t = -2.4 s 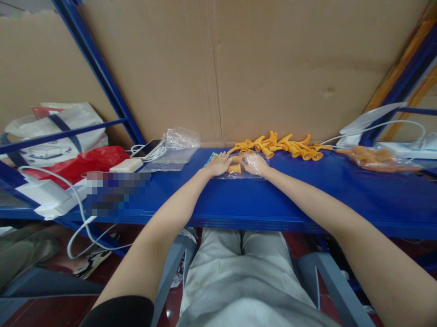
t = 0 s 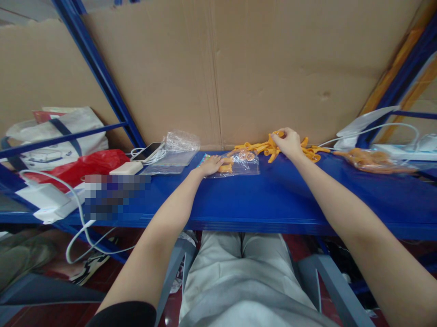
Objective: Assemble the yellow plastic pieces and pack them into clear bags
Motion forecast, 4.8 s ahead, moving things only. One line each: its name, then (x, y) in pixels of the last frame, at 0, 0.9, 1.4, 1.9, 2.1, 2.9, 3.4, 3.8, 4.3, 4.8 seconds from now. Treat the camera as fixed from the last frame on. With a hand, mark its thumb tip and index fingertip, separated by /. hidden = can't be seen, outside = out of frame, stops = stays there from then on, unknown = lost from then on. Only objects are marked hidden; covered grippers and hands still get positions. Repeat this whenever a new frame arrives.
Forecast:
yellow plastic horn-shaped piece: (277, 143) (276, 163) (272, 159) (259, 163) (249, 164) (249, 159) (247, 161) (243, 163) (236, 161) (237, 162)
left hand: (223, 159)/(222, 157) (223, 159)/(221, 157) (222, 160)/(222, 158) (223, 160)/(222, 157) (224, 161)/(224, 159) (226, 157)/(225, 164) (227, 156)/(228, 161) (226, 151)/(230, 156) (222, 150)/(222, 154) (227, 151)/(228, 150)
right hand: (271, 136)/(273, 135) (280, 164)/(281, 163) (278, 161)/(278, 164) (266, 162)/(263, 164) (258, 164)/(255, 166) (258, 161)/(254, 160) (257, 164)/(254, 164) (250, 164)/(246, 164) (246, 164)/(250, 157) (249, 162)/(252, 160)

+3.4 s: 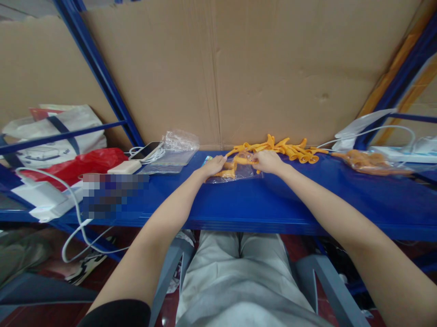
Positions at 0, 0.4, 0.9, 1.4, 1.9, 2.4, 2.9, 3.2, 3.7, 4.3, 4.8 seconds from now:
yellow plastic horn-shaped piece: (246, 162) (241, 163) (234, 161) (236, 162) (235, 163) (235, 163) hidden hidden hidden hidden hidden
left hand: (226, 156)/(227, 161) (225, 151)/(229, 156) (221, 150)/(221, 154) (226, 151)/(226, 150) (228, 162)/(229, 152) (229, 162)/(232, 153) (230, 162)/(234, 159) (230, 162)/(234, 158) (229, 163)/(228, 158) (228, 163)/(226, 163) (228, 163)/(227, 162)
right hand: (256, 164)/(252, 164) (249, 164)/(245, 164) (244, 164)/(249, 157) (248, 162)/(251, 160) (240, 166)/(239, 167) (239, 169)/(238, 167) (237, 170)/(235, 168) (236, 170)/(235, 166) (246, 167)/(243, 162) (280, 145)/(276, 144) (288, 146)/(295, 143)

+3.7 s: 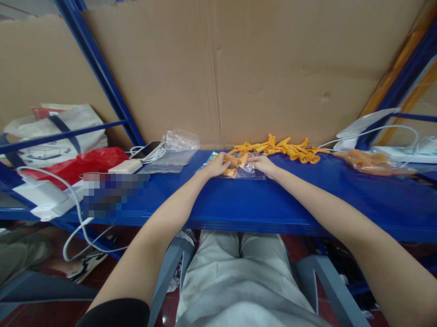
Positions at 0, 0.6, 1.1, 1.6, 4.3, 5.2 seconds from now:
yellow plastic horn-shaped piece: hidden hidden (298, 144) (286, 131) hidden hidden
left hand: (229, 162)/(229, 158) (228, 162)/(227, 163) (229, 162)/(227, 162) (229, 163)/(227, 162) (227, 152)/(228, 153) (231, 156)/(233, 156)
right hand: (247, 167)/(243, 162) (281, 144)/(277, 144) (289, 145)/(296, 142) (280, 133)/(281, 125) unknown

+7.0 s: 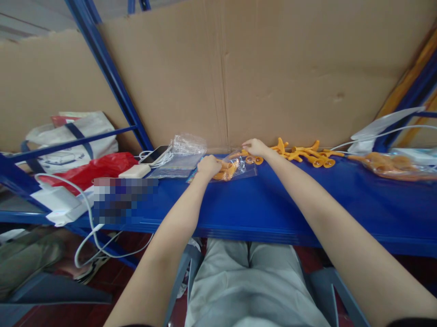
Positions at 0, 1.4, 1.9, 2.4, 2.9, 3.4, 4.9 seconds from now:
clear plastic bag with colorful header: (229, 169) (233, 167) (233, 167) (233, 167) (233, 167) (238, 168) (246, 170)
yellow plastic horn-shaped piece: hidden (262, 147) (283, 143) (282, 145) (281, 149) (273, 165) (263, 169)
left hand: (216, 162)/(213, 162) (224, 164)/(221, 167) (225, 164)/(223, 167) (225, 164)/(223, 167) (225, 164)/(224, 167) (230, 165)/(230, 167) (247, 166)/(251, 167)

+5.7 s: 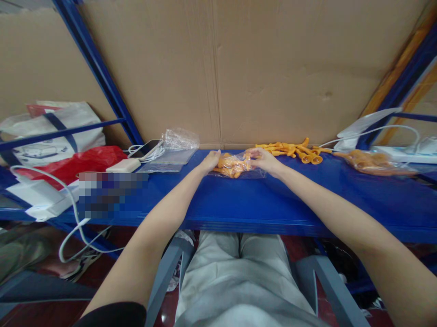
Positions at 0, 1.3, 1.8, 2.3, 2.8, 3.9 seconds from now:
clear plastic bag with colorful header: (237, 165) (237, 166) (234, 176) (246, 180) (248, 180) (244, 174)
right hand: (244, 162)/(246, 155) (247, 149)/(247, 162) (258, 161)/(261, 165) (258, 156)/(270, 167) (264, 161)/(264, 161) (253, 153)/(263, 158)

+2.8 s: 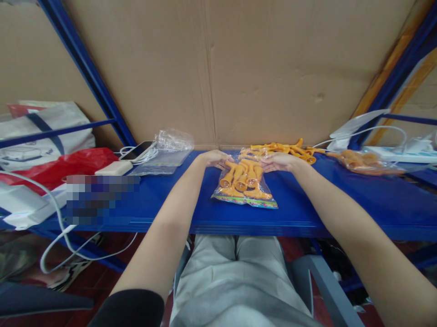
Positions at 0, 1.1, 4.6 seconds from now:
left hand: (233, 158)/(233, 161) (229, 152)/(235, 155) (222, 157)/(228, 156)
right hand: (259, 162)/(259, 162) (248, 154)/(258, 158) unknown

